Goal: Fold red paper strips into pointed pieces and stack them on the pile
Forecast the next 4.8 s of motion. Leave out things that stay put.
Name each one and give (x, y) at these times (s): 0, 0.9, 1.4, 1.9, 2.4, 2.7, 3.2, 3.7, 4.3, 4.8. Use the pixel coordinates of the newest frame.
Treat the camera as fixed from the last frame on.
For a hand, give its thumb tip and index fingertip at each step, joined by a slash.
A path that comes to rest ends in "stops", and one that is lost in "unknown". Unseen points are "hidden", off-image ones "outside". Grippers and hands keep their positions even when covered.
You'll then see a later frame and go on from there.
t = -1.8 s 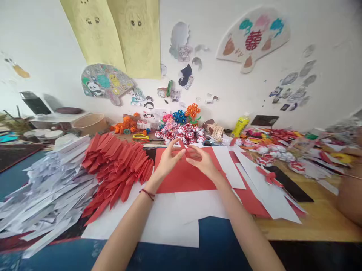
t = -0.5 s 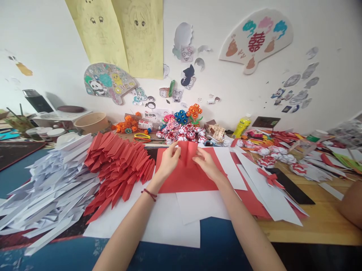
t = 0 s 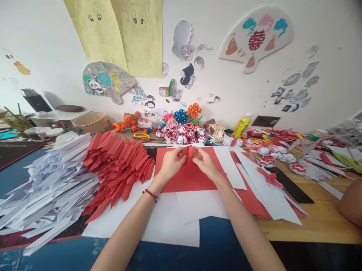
small red paper piece: (188, 157) (187, 167) (187, 171) (188, 172) (190, 174) (190, 174) (191, 171) (190, 164) stops
left hand: (184, 157)/(188, 151) (188, 152)/(188, 155) (188, 154)/(188, 156) (190, 155)/(188, 158) (191, 155)/(190, 158) (191, 156)/(190, 159) (191, 153)/(190, 155) (186, 151)/(184, 152) (185, 150)/(183, 152) (187, 151)/(181, 157)
right hand: (193, 158)/(190, 147) (192, 155)/(191, 156) (192, 156)/(189, 157) (191, 156)/(189, 159) (193, 157)/(192, 160) (193, 157)/(191, 160) (194, 155)/(192, 157) unknown

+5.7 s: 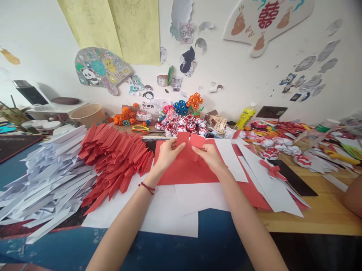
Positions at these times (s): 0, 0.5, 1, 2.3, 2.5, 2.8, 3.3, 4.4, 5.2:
small red paper piece: (182, 145) (180, 140) (182, 139) (174, 133) (179, 152) (180, 152) hidden hidden hidden
red paper strip: (196, 147) (196, 143) (196, 139) (187, 154) (197, 154) (199, 154) hidden hidden hidden
red paper square: hidden hidden hidden hidden hidden (198, 164) (200, 161) (188, 154) (189, 147)
left hand: (185, 143)/(184, 144) (182, 139)/(182, 142) (184, 145)/(182, 148) (175, 138)/(175, 142) (173, 144)/(173, 143) (176, 149)/(178, 145) (181, 154)/(181, 149) (181, 145)/(177, 143) (185, 149)/(189, 140)
right hand: (193, 148)/(192, 151) (194, 147)/(190, 146) (194, 146)/(191, 147) (189, 147)/(189, 156) (196, 146)/(197, 146) (200, 151)/(207, 145) (203, 150)/(203, 140) (191, 149)/(193, 153) (196, 143)/(191, 145)

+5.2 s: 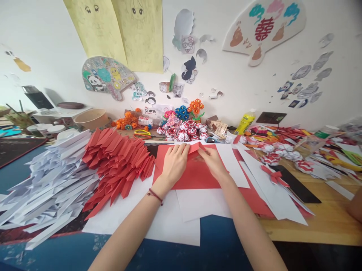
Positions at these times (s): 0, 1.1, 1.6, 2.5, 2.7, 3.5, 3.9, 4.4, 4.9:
left hand: (187, 153)/(190, 145) (181, 151)/(183, 143) (195, 157)/(195, 141) (190, 151)/(189, 152) (190, 151)/(190, 151) (193, 151)/(192, 153) stops
right hand: (198, 147)/(193, 150) (196, 149)/(199, 157) (194, 149)/(197, 158) (197, 149)/(199, 158) (196, 150)/(199, 157) (200, 149)/(200, 156) (200, 149)/(199, 153) stops

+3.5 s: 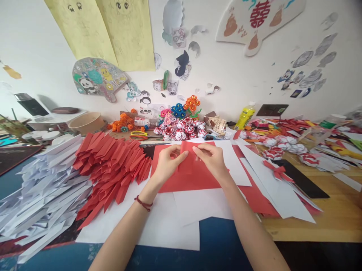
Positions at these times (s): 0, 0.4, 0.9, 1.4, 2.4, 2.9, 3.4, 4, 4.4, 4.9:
left hand: (187, 152)/(188, 153) (188, 153)/(188, 152) (188, 153)/(189, 154) (188, 153)/(189, 154) (189, 154)/(189, 155) (186, 151)/(185, 153) (181, 148)/(179, 155) (185, 151)/(182, 158) (187, 153)/(182, 162) (189, 154)/(183, 163)
right hand: (194, 149)/(196, 156) (194, 149)/(195, 152) (196, 149)/(196, 151) (196, 148)/(196, 152) (196, 148)/(195, 151) (193, 151)/(194, 154) (190, 153)/(191, 155) (194, 150)/(194, 152) (195, 148)/(196, 150) (198, 146)/(199, 148)

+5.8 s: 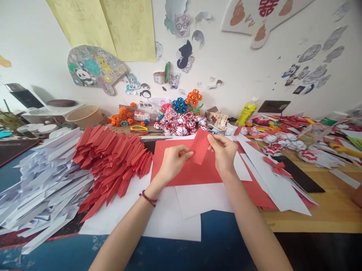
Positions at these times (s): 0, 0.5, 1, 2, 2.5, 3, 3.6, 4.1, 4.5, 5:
red paper square: (200, 147) (198, 148) (193, 151) (198, 149) (191, 157) (189, 162) (186, 146) (189, 151) (194, 149) (191, 153)
left hand: (193, 152)/(191, 156) (190, 150)/(190, 155) (188, 149)/(189, 152) (182, 150)/(184, 153) (183, 149)/(183, 152) (180, 150)/(182, 153) (178, 142)/(178, 144) (189, 151)/(188, 152) (192, 151)/(192, 147) (185, 151)/(184, 153)
right hand: (210, 136)/(209, 137) (204, 138)/(204, 138) (195, 146)/(200, 151) (209, 137)/(207, 141) (192, 151)/(191, 152) (195, 158)/(193, 160) (192, 151)/(189, 147) (195, 147)/(191, 146) (195, 146)/(192, 145) (197, 146)/(198, 150)

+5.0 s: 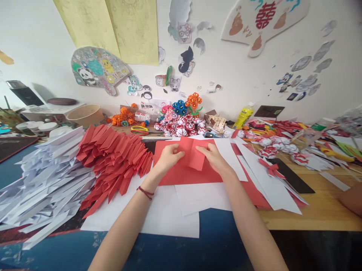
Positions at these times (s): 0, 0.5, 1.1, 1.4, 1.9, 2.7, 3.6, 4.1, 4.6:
red paper square: (191, 154) (192, 164) (190, 168) (190, 171) (190, 170) (190, 162) (190, 161) (190, 161) (190, 155)
left hand: (185, 151)/(184, 153) (189, 150)/(188, 152) (189, 152)/(190, 154) (189, 154)/(190, 156) (190, 153)/(190, 155) (187, 148)/(186, 149) (187, 147)/(186, 147) (186, 146)/(186, 147) (183, 143)/(183, 145)
right hand: (197, 146)/(198, 151) (194, 151)/(193, 154) (193, 153)/(191, 156) (193, 154)/(191, 157) (193, 153)/(191, 156) (196, 149)/(194, 149) stops

